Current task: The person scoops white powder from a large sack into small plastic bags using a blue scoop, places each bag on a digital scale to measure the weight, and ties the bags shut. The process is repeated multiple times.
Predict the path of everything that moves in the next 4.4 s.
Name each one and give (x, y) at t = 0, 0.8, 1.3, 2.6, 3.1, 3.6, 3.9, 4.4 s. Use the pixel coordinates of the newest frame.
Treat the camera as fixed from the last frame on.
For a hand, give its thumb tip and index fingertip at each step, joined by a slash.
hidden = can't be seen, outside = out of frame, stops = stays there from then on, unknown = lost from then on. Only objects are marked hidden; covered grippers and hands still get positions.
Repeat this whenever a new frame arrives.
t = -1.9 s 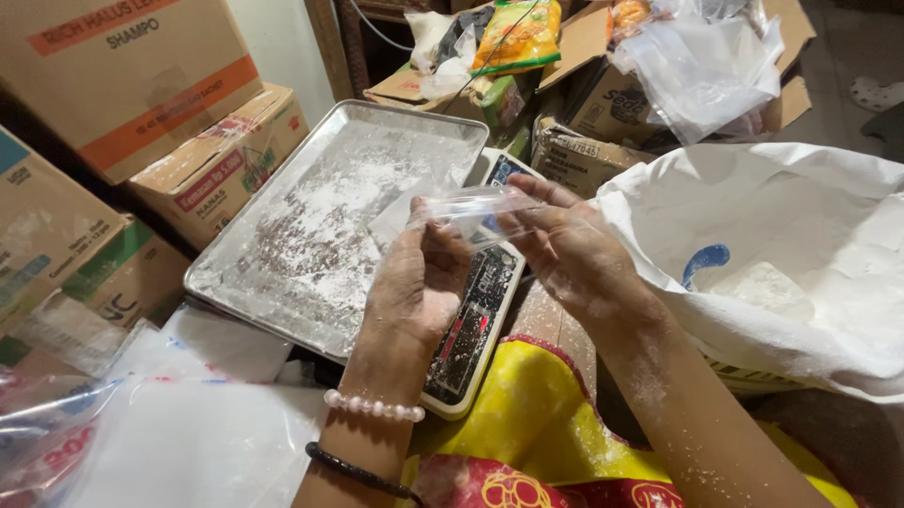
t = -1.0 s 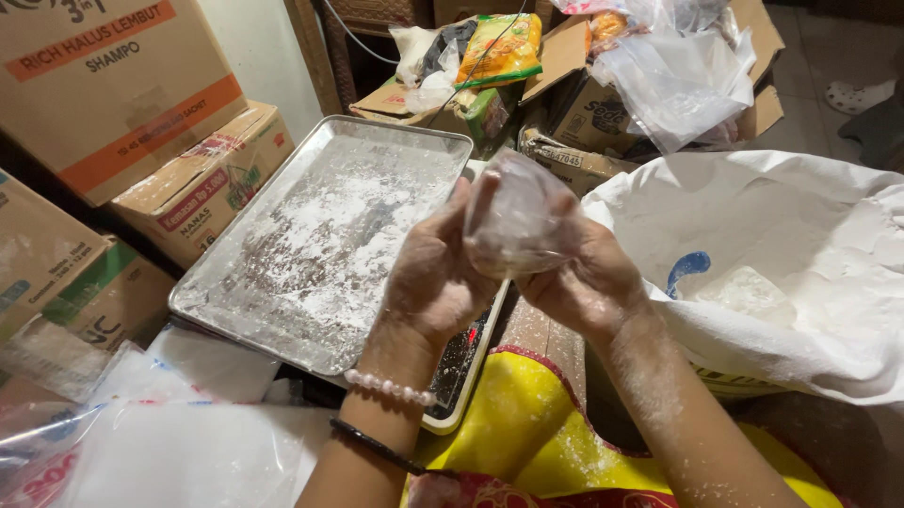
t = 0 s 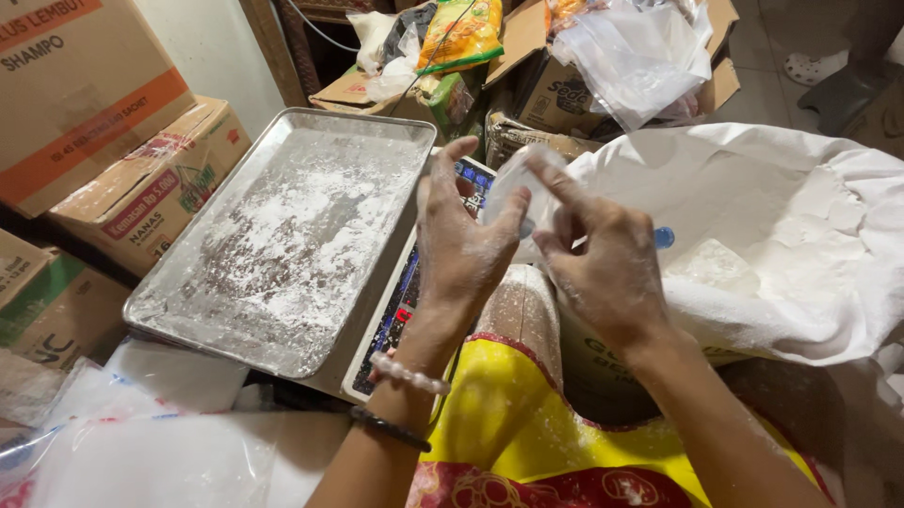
small clear plastic bag: (520, 195) (522, 218) (550, 253) (760, 142) (666, 208) (663, 208) (660, 195) (660, 196)
blue plastic scoop: (662, 237) (662, 237) (660, 238) hidden (677, 136) stops
powder-coated translucent plastic scooping pouch: (710, 268) hidden hidden hidden hidden hidden hidden (736, 190)
left hand: (525, 186)/(470, 129) (488, 221)/(490, 188) (499, 252)/(528, 216) (678, 117)/(733, 71) (627, 208)/(648, 182) (626, 209)/(645, 182) (618, 196)/(643, 163) (619, 180)/(650, 157)
right hand: (543, 236)/(535, 156) (603, 227)/(597, 200) (660, 202)/(676, 198) (667, 274)/(674, 236) (716, 243)/(713, 197) (656, 258)/(691, 267) (680, 228)/(683, 224) (805, 177)/(780, 184)

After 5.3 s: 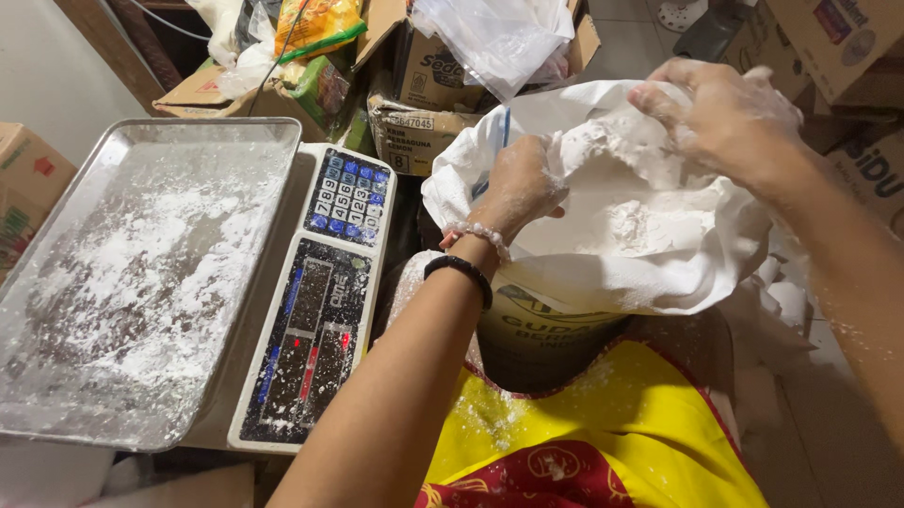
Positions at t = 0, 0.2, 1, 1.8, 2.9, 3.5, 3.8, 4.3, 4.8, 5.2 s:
small clear plastic bag: (568, 205) (569, 206) (568, 201) (539, 191) (539, 185) (537, 192) (537, 188) (534, 196) (542, 191) (540, 188)
powder-coated translucent plastic scooping pouch: (629, 141) (612, 135) (609, 104) (659, 70) hidden hidden hidden hidden hidden hidden
left hand: (561, 178)/(559, 166) (560, 181)/(558, 156) (568, 176)/(564, 151) (523, 193)/(514, 158) (520, 156)/(517, 157) (522, 161)/(511, 177) (518, 155)/(511, 151) (511, 171)/(518, 155) (509, 178)/(517, 151) (503, 176)/(515, 144)
right hand: (628, 98)/(647, 89) (606, 94)/(636, 74) (592, 85)/(625, 57) (605, 100)/(638, 55) (567, 114)/(565, 138) (558, 131)/(543, 145) (548, 143)/(547, 159) (560, 176)/(542, 159) (553, 252)/(559, 224) (582, 232)/(573, 180)

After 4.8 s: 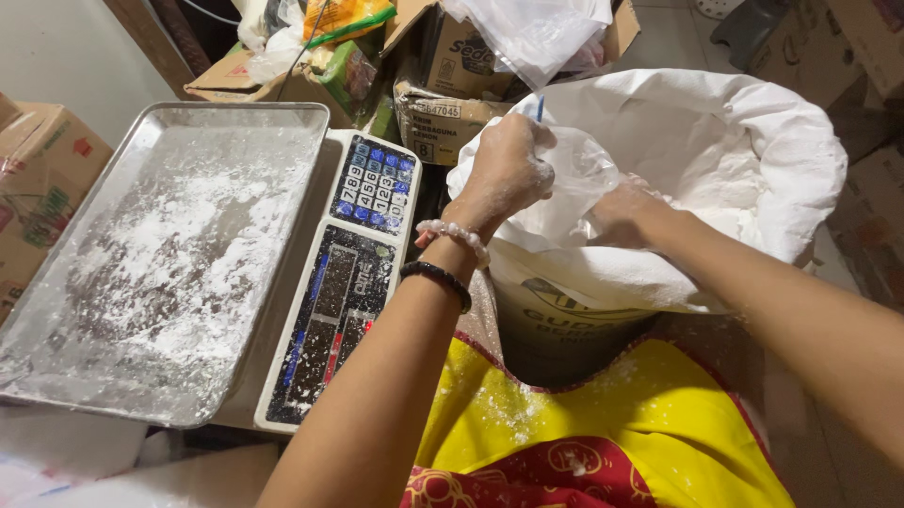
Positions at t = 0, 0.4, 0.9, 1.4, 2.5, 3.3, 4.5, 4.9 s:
powder-coated translucent plastic scooping pouch: hidden hidden (633, 207) (693, 112) (639, 97) (639, 88) hidden hidden
left hand: (538, 169)/(548, 141) (533, 167)/(547, 134) (537, 172)/(551, 136) (545, 166)/(556, 137) (555, 172)/(556, 140) (556, 171)/(558, 140) (556, 177)/(556, 149) (555, 161)/(549, 156)
right hand: (575, 247)/(583, 218) (608, 227)/(601, 173) (637, 186)/(636, 169) (747, 70)/(743, 74) (610, 68)/(660, 16) (622, 61)/(673, 1) (610, 174)/(599, 196) (617, 151)/(618, 162)

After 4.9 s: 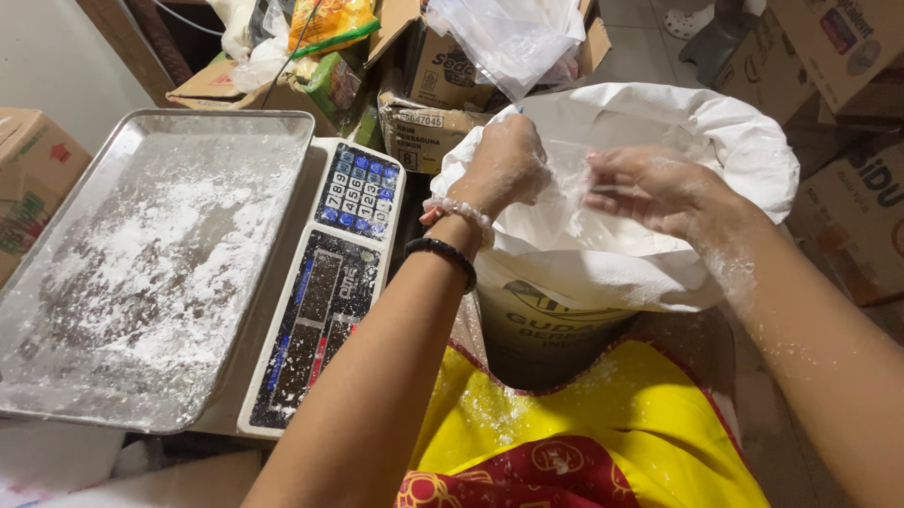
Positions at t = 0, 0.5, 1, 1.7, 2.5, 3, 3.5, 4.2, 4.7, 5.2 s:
small clear plastic bag: (562, 190) (564, 176) (547, 147) (527, 75) (184, 131) outside outside outside stops
left hand: (536, 169)/(531, 164) (538, 143)/(533, 133) (528, 75)/(524, 74) outside outside outside outside outside outside (393, 164)/(387, 133)
right hand: (595, 158)/(597, 169) (601, 128)/(601, 122) (600, 71)/(597, 67) outside outside outside outside outside (49, 73)/(84, 64) (406, 149)/(417, 148)

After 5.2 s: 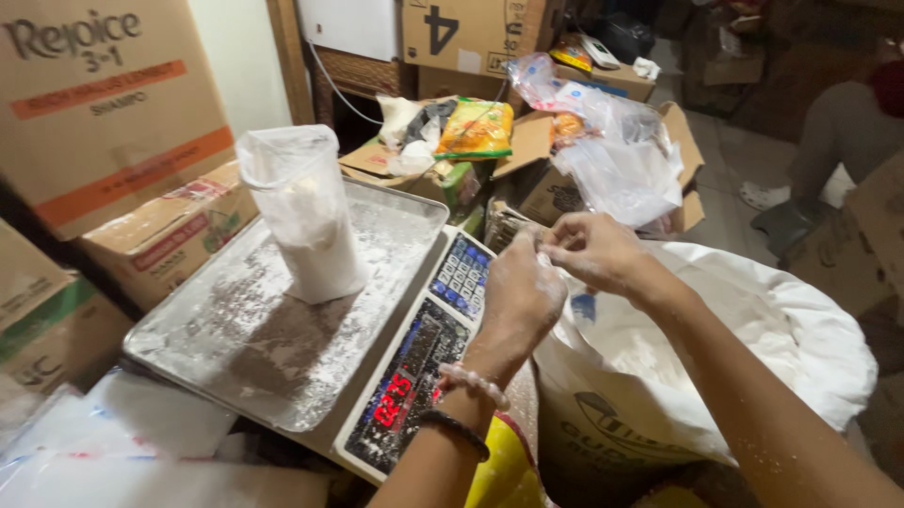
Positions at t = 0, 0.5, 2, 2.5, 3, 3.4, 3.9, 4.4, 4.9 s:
blue plastic scoop: (583, 302) (596, 279) (578, 240) (339, 119) (297, 156) (286, 176) (313, 160) (325, 143) (349, 139)
left hand: (547, 262)/(544, 239) (584, 321)/(589, 314) (441, 238)/(443, 215) (288, 189)/(272, 176) (207, 206)/(221, 194) (250, 218)/(289, 229) (223, 191)/(257, 194) (190, 153)/(249, 181) (191, 147)/(228, 144)
right hand: (547, 252)/(552, 253) (589, 293)/(604, 267) (635, 243)/(640, 261) (396, 76)/(416, 75) (283, 94)/(297, 77) (311, 147)/(323, 135) (334, 115)/(353, 122) (386, 104)/(398, 122) (420, 106)/(427, 124)

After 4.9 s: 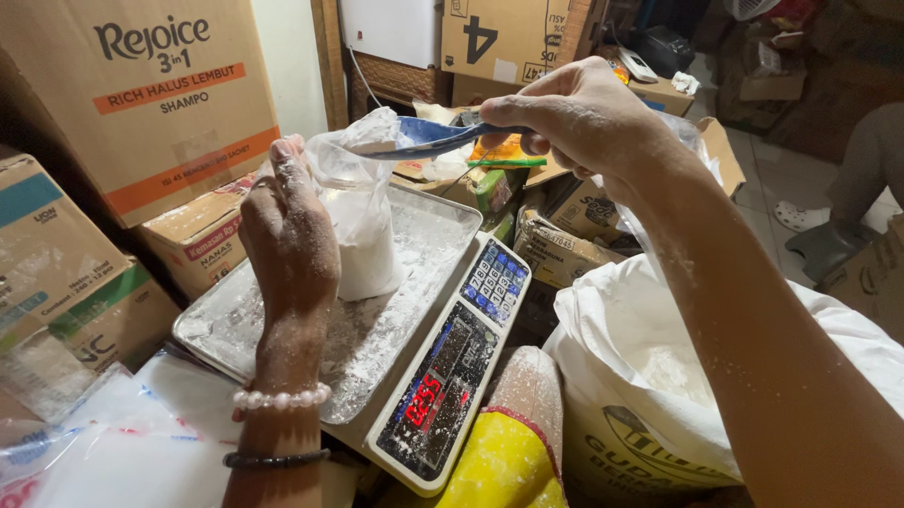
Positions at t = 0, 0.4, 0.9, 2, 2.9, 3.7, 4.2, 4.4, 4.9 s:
blue plastic scoop: (420, 140) (458, 162) (503, 219) (714, 329) (410, 126) (371, 143) (349, 152) (350, 143) (381, 144)
left hand: (278, 142)/(303, 142) (316, 160)/(344, 150) (421, 198)/(424, 185) (608, 281)/(591, 282) (300, 221)/(320, 220) (286, 204)/(321, 224) (254, 174)/(317, 209) (225, 148)/(281, 151) (213, 131)/(273, 129)
right hand: (488, 110)/(490, 129) (538, 146)/(537, 168) (584, 213)/(581, 237) (751, 361)/(759, 358) (473, 106)/(496, 96) (355, 163)/(365, 140) (399, 124)/(413, 126) (416, 117)/(431, 126) (458, 126)/(470, 136)

